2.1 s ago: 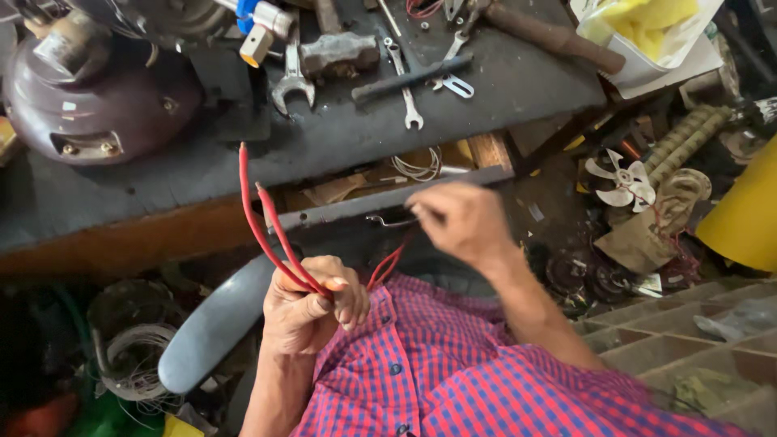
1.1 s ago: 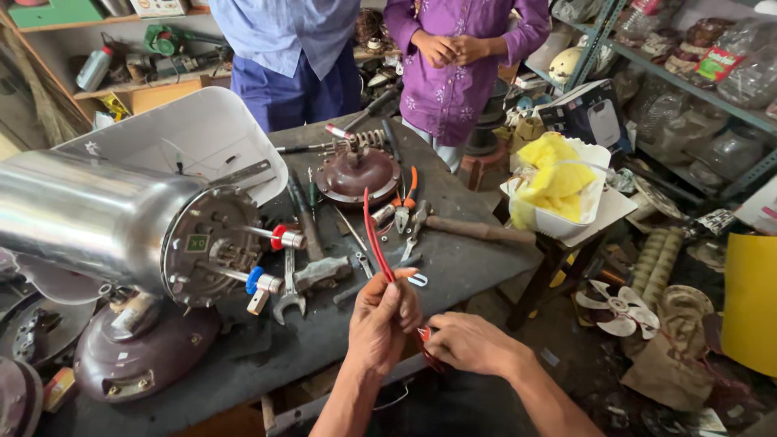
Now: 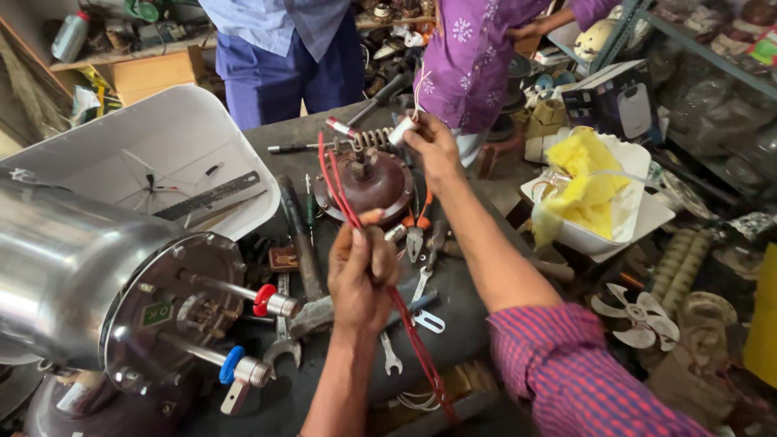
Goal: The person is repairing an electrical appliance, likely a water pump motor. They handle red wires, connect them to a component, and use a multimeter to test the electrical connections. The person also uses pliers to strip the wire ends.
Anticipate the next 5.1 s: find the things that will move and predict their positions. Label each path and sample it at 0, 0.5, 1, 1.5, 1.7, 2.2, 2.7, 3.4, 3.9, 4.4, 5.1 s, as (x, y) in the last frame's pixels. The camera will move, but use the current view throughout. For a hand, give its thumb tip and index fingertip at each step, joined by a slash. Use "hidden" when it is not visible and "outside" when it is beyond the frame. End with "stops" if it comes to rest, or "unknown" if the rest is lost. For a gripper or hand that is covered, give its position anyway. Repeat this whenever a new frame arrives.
pair of red test lead wires: (391, 289) (385, 254) stops
white cylindrical capacitor with leads: (402, 130) (377, 140) (379, 155) (383, 156) (381, 157) (374, 167) (369, 168) (362, 163) (352, 153) stops
left hand: (357, 232)/(378, 213) (334, 163)/(346, 152) (344, 162)/(355, 154) (345, 162)/(357, 153) (345, 162)/(356, 154) (349, 158)/(361, 151) (345, 154)/(355, 148) (379, 161)/(354, 151) (369, 161)/(345, 149) stops
right hand: (406, 134)/(408, 111) (375, 131)/(372, 132) (375, 145)/(377, 141) (391, 165)/(385, 146) (398, 153)/(392, 143) (392, 158)/(392, 150) (403, 134)/(403, 131) (386, 143)/(384, 140) (384, 158)/(384, 158) (385, 158)/(381, 151) (384, 157)/(383, 140)

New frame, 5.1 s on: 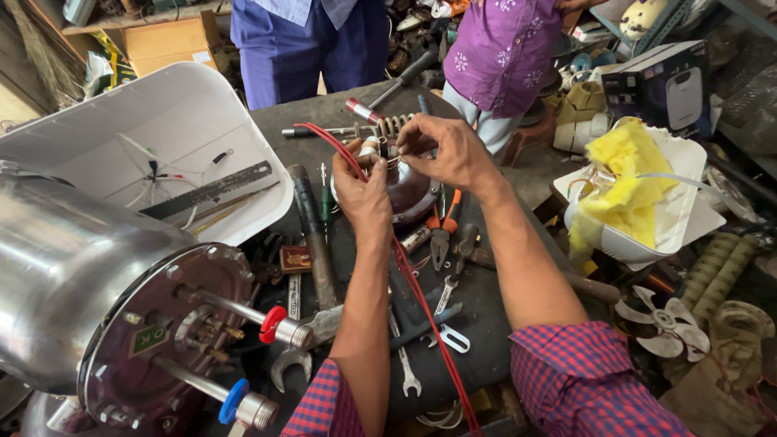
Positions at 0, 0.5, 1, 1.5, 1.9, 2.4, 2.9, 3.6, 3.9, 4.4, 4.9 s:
left hand: (382, 158)/(360, 142) (385, 160)/(362, 141) (397, 162)/(372, 139) (397, 164)/(371, 138) (400, 164)/(371, 136) (396, 162)/(366, 135) stops
right hand: (404, 158)/(404, 140) (403, 156)/(407, 140) (405, 157)/(406, 141) (407, 157)/(406, 145) (409, 157)/(407, 142) (409, 156)/(410, 141) (405, 158)/(406, 155) (397, 164)/(403, 151) (403, 158)/(401, 162) (399, 166)/(402, 147) (401, 160)/(402, 163)

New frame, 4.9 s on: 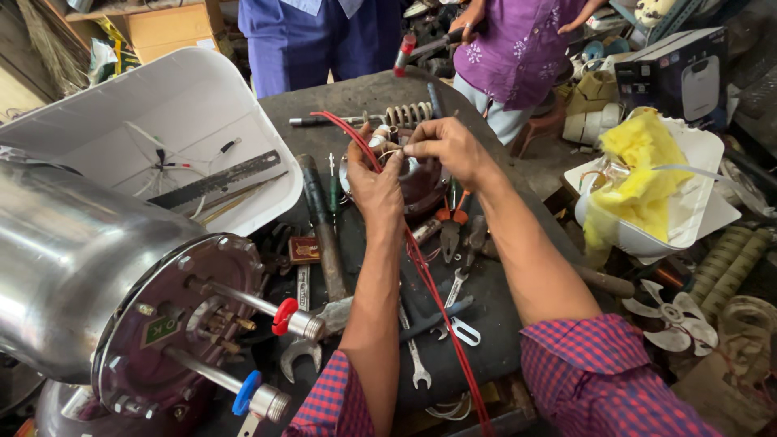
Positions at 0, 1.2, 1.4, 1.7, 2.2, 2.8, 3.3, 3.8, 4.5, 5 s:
pair of red test lead wires: (414, 249) (411, 250) (402, 255) (399, 257) (399, 260) (396, 261) (395, 260) (397, 259) (406, 257) (405, 255)
left hand: (402, 152)/(368, 125) (368, 142)/(361, 131) (362, 147)/(357, 141) (359, 156)/(360, 145) (359, 158)/(361, 149) (371, 158)/(366, 144) (385, 158)/(371, 141) (387, 155)/(369, 141) (397, 154)/(374, 139) (397, 154)/(373, 142)
right hand: (410, 149)/(411, 152) (419, 167)/(417, 156) (421, 168)/(422, 161) (427, 133)/(429, 126) (415, 148)/(406, 134) (422, 152)/(416, 139) (421, 152)/(416, 137) (396, 162)/(390, 142) (414, 138)/(417, 133) (415, 156)/(411, 142)

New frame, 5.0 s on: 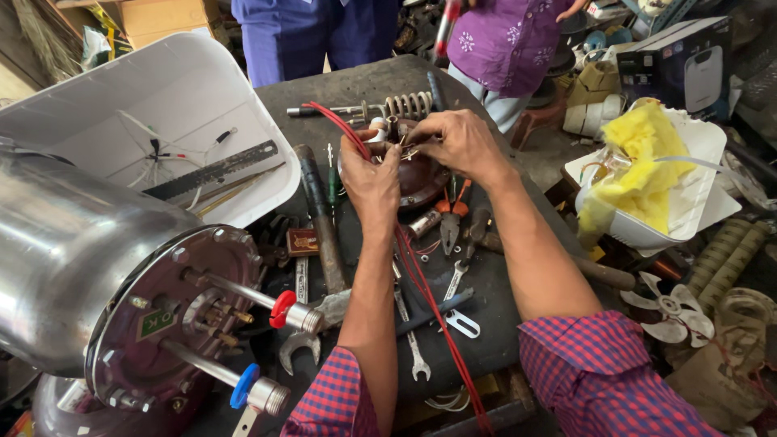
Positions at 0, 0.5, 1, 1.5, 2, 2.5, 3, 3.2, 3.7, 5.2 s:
left hand: (396, 145)/(373, 133) (397, 148)/(372, 135) (393, 149)/(371, 137) (392, 149)/(370, 134) (397, 144)/(367, 118) (400, 144)/(369, 112) (403, 144)/(367, 109) stops

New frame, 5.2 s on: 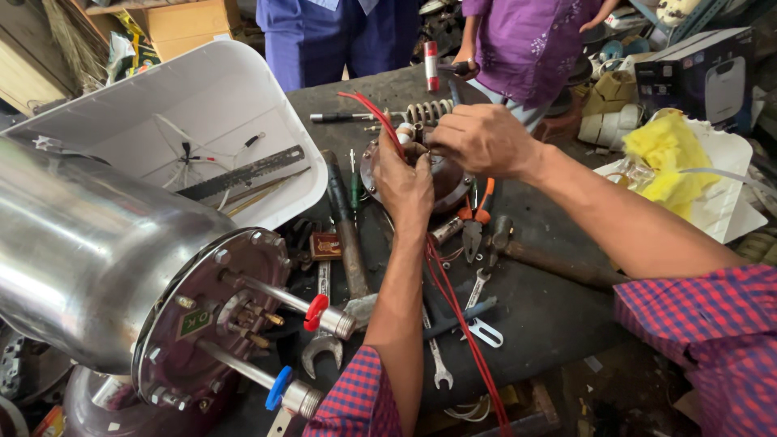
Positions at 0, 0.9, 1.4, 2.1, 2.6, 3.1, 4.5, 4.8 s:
left hand: (424, 155)/(389, 117) (422, 155)/(388, 120) (420, 155)/(385, 118) (422, 154)/(382, 115) (422, 154)/(380, 118) (422, 153)/(380, 117) (392, 139)/(367, 119) (392, 140)/(370, 121)
right hand: (438, 147)/(436, 140) (446, 150)/(435, 141) (436, 139)/(440, 136) (434, 142)/(440, 136) (430, 144)/(437, 134) (436, 140)/(442, 139) (444, 151)/(446, 142) (416, 159)/(424, 143)

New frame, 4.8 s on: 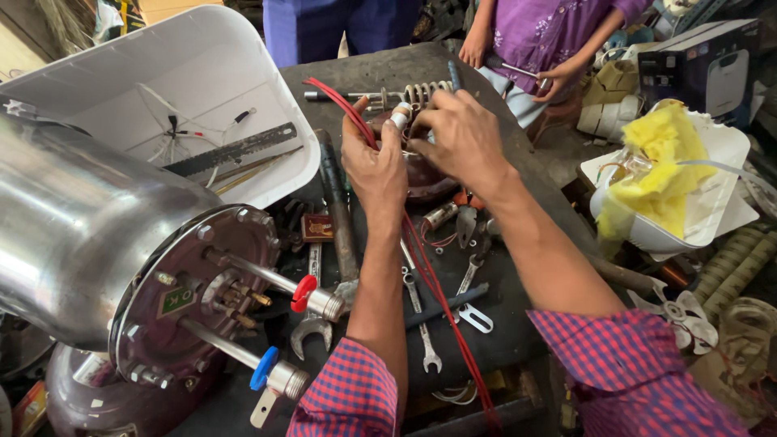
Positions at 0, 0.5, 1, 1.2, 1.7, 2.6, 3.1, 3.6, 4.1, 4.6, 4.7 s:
pair of red test lead wires: (415, 240) (416, 240) (417, 240) (417, 241) (416, 242) (444, 256) (446, 274) (446, 285) (449, 280) stops
left hand: (387, 120)/(364, 100) (387, 118)/(367, 100) (390, 118)/(369, 100) (387, 117)/(371, 101) (374, 112)/(394, 108) (450, 169)/(464, 183) (384, 156)/(411, 161) (371, 183)/(391, 204) (403, 162)/(394, 171) (399, 160)/(390, 166) (400, 160)/(390, 165)
right hand: (412, 141)/(420, 125) (399, 129)/(407, 116) (402, 126)/(414, 112) (416, 116)/(415, 102) (425, 88)/(425, 65) (450, 192)/(451, 158) (501, 159)/(499, 139) (505, 155)/(504, 148) (498, 156)/(500, 149) stops

